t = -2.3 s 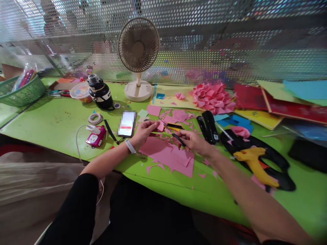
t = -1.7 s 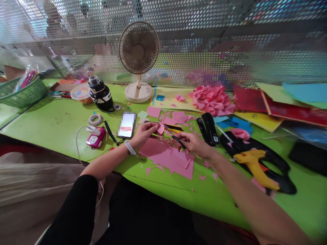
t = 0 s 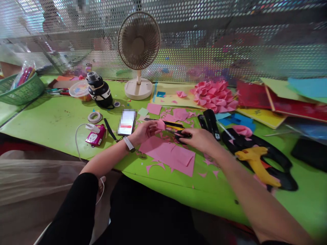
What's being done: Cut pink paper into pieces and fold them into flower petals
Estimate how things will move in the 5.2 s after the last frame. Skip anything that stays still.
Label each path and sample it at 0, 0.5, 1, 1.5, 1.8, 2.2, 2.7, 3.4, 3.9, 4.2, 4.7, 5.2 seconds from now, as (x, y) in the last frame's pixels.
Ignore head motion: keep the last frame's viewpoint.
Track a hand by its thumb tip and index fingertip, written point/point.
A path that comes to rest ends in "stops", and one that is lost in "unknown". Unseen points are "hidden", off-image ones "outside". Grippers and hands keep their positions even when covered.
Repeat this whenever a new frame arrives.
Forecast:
rounded pink paper petal: (160, 125) (161, 126) (169, 132) (183, 127) (191, 124) (183, 117) (169, 111) hidden hidden hidden hidden hidden
small pink paper piece: hidden hidden hidden hidden hidden hidden hidden (175, 114) (163, 120) (160, 121) (154, 118) (157, 120)
left hand: (156, 122)/(157, 123) (162, 129)/(160, 114) (167, 133)/(166, 118) (164, 136)/(165, 129) (164, 138)/(162, 136) (161, 135)/(154, 138) (159, 132)/(156, 134) (164, 128)/(161, 127) (160, 124)/(160, 123) (161, 126)/(155, 125) (157, 121)/(156, 121) (160, 122)/(155, 123)
right hand: (178, 138)/(181, 137) (178, 137)/(181, 136) (169, 135)/(168, 136) (180, 127)/(180, 128) (189, 125)/(188, 126) (182, 121)/(181, 121) (169, 117)/(169, 113) (174, 109)/(177, 109) (179, 131)/(178, 127) (180, 135)/(180, 126) (179, 132)/(176, 124) (178, 138)/(180, 131)

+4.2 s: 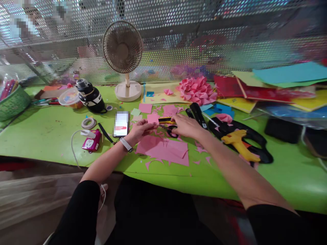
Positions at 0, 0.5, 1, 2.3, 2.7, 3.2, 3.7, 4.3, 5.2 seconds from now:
right hand: (172, 130)/(172, 122) (171, 128)/(168, 120) (171, 133)/(172, 127) (167, 134)/(171, 131) (168, 132)/(171, 130) (165, 137)/(168, 134) stops

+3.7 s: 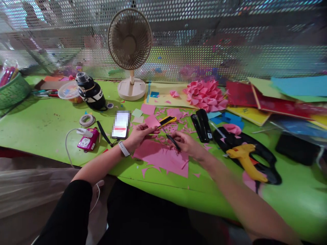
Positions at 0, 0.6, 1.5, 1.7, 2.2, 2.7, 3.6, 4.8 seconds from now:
black-handled scissors: (171, 139) (170, 140) (168, 137) (168, 138) (168, 138) (168, 138) (170, 138) (181, 129)
small pink paper piece: (152, 122) (152, 122) (152, 123) (152, 123) (153, 125) (154, 126) (154, 126) (153, 130)
left hand: (157, 127)/(152, 129) (157, 128)/(153, 130) (157, 129)/(154, 130) (158, 129)/(154, 131) (154, 124)/(151, 128) (155, 125)/(152, 129) (157, 126)/(153, 129) (153, 126)/(154, 119)
right hand: (166, 142)/(169, 140) (165, 143)/(169, 141) (165, 142)/(170, 142) (165, 143)/(169, 142) (164, 142)/(169, 142) (165, 143)/(170, 143) (165, 141)/(170, 143) (179, 132)/(182, 131)

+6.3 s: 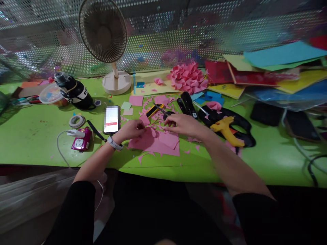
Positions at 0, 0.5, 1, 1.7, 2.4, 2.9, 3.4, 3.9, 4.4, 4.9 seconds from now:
small pink paper piece: (163, 124) (173, 120) (184, 113) (166, 96) (162, 97) hidden hidden hidden hidden hidden
small pink paper square: hidden hidden hidden hidden hidden (161, 99) (163, 100) (150, 121) (153, 125) (154, 127)
left hand: (146, 131)/(144, 132) (145, 136)/(146, 134) (147, 136)/(139, 139) (145, 125)/(138, 132) (147, 125)/(140, 131) (147, 127)/(142, 131) (148, 119)/(148, 118) (149, 118)/(146, 122) (154, 124)/(155, 126) (156, 127)/(156, 128)
right hand: (165, 129)/(165, 127) (172, 121)/(173, 121) (185, 113)/(186, 113) (166, 101)/(165, 98) (163, 104)/(162, 96) (162, 104)/(163, 88) (165, 99)/(164, 90) (165, 120)/(159, 112) (158, 125)/(156, 125) (158, 125)/(157, 125)

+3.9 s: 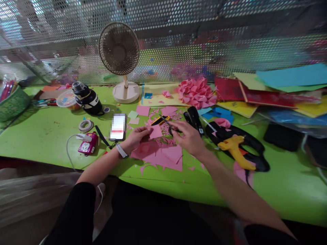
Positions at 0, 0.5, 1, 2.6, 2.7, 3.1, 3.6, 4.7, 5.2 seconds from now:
small pink paper square: (155, 132) (158, 137) (158, 138) (159, 137) (158, 137) (158, 136) (158, 138) (159, 137) (159, 134)
left hand: (154, 130)/(151, 132) (159, 136)/(160, 137) (161, 140)/(161, 140) (160, 139)/(160, 138) (160, 139)/(160, 137) (160, 139)/(159, 136) (161, 142)/(161, 134) (156, 137)/(156, 130) (158, 133)/(157, 135)
right hand: (170, 132)/(165, 124) (162, 137)/(161, 137) (163, 137)/(162, 136) (162, 137)/(164, 142) (161, 137)/(164, 142) (161, 137)/(164, 142) (161, 137)/(164, 142) (162, 139)/(164, 143) (160, 139)/(158, 144)

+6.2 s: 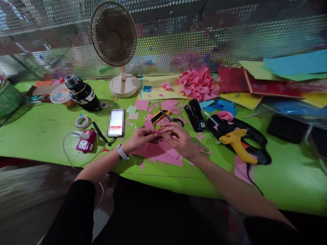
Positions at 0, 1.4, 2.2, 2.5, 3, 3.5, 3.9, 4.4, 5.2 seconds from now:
black-handled scissors: (173, 120) (173, 120) (173, 120) (170, 120) (172, 122) (168, 132) (167, 133) (165, 135) (164, 135)
small pink paper square: (160, 133) (160, 136) (159, 134) (153, 128) (153, 126) (149, 119) stops
left hand: (160, 135)/(161, 136) (162, 138)/(162, 140) (161, 136)/(158, 136) (156, 128)/(153, 129) (155, 127)/(153, 127) (149, 122)/(149, 122) (149, 122)/(148, 122) (151, 123)/(150, 124) (150, 123)/(150, 125)
right hand: (162, 134)/(161, 133) (161, 134)/(165, 139) (159, 134)/(163, 140) (170, 124)/(172, 125) (175, 128)/(178, 126) (163, 134)/(167, 133) (161, 137)/(166, 134) (158, 140)/(164, 136) (159, 138)/(164, 137)

